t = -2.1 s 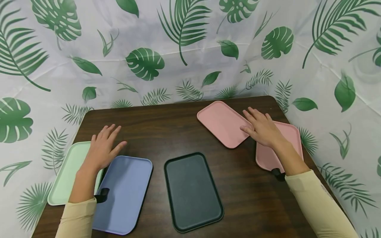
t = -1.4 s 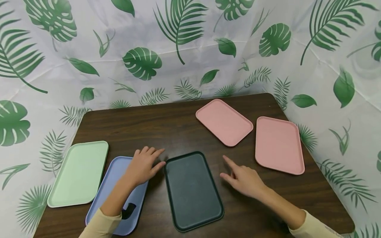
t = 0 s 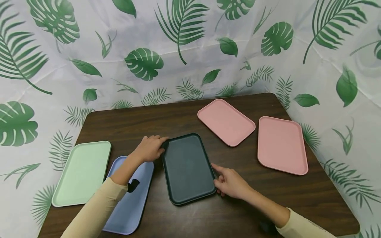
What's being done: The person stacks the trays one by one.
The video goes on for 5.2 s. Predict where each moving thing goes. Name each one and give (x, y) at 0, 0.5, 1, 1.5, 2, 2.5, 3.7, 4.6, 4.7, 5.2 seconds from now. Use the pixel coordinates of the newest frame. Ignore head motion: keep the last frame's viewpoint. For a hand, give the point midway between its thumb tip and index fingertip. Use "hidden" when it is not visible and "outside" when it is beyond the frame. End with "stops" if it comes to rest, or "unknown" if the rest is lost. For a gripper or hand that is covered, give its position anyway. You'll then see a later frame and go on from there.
dark green tray: (188, 168) (187, 160) (188, 154) (187, 149) (188, 147) (191, 147) stops
blue tray: (127, 197) (127, 197) (127, 197) (127, 197) (127, 197) (127, 197) (127, 197) (126, 192) (126, 192) (130, 182)
left hand: (169, 144) (170, 136) (170, 131) (170, 128) (169, 128) (167, 128) (95, 208) unknown
right hand: (214, 172) (212, 165) (210, 160) (207, 155) (207, 155) (207, 153) (157, 159) (154, 166) (154, 166) (158, 152)

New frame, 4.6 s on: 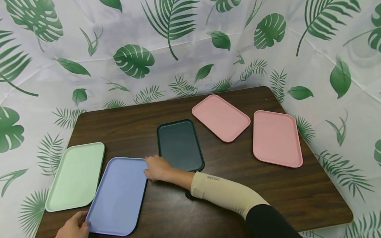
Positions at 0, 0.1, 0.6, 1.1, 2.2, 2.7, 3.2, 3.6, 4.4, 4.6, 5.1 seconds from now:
blue tray: (118, 195) (119, 195) (122, 185) (155, 156) (178, 142) (179, 143) (179, 143) (179, 144) (182, 146) stops
right hand: (148, 166) (148, 166) (152, 152) (178, 127) (191, 114) (191, 116) (191, 117) (191, 118) (194, 117) (203, 116) (243, 112)

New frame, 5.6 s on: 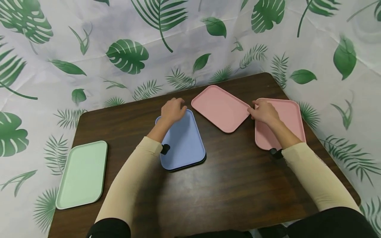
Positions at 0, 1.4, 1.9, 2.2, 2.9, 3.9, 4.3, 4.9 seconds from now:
pink tray: (221, 108) (224, 108) (221, 108) (217, 106) (200, 107) (173, 131) (171, 136) (171, 139)
left hand: (187, 104) (197, 106) (194, 107) (191, 105) (174, 98) (155, 110) (156, 113) (156, 118)
right hand: (252, 105) (251, 113) (249, 109) (246, 107) (230, 111) (203, 144) (200, 153) (200, 155)

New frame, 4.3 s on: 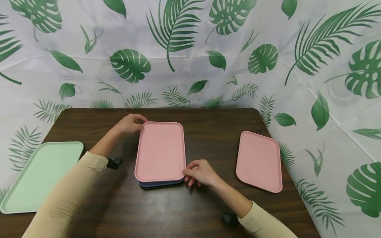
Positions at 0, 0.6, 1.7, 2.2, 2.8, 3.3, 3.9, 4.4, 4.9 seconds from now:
left hand: (148, 124) (147, 128) (147, 128) (147, 126) (195, 144) (229, 178) (239, 174) stops
right hand: (186, 172) (186, 174) (187, 172) (190, 169) (252, 145) (284, 153) (282, 156) stops

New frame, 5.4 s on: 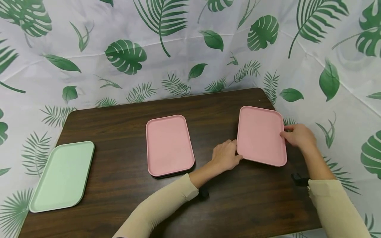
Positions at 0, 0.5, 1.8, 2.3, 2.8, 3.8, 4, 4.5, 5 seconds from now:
pink tray: (261, 136) (237, 127) (167, 143) stops
left hand: (242, 153) (218, 147) (152, 167) (151, 167) (152, 166) (152, 166) (150, 167) (105, 174) unknown
right hand: (284, 131) (260, 120) (188, 129) (187, 130) (188, 130) (187, 131) (187, 131) (176, 123) (124, 152)

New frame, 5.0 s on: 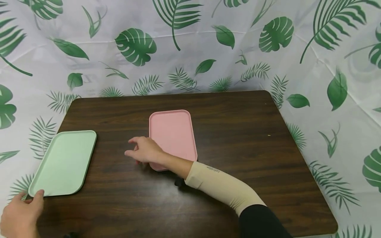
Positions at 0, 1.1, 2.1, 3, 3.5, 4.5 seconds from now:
light green tray: (64, 163) (66, 164) (70, 166) (94, 136) (131, 128) (172, 139)
right hand: (129, 147) (91, 172) (96, 170) (122, 143) (159, 137) (197, 149)

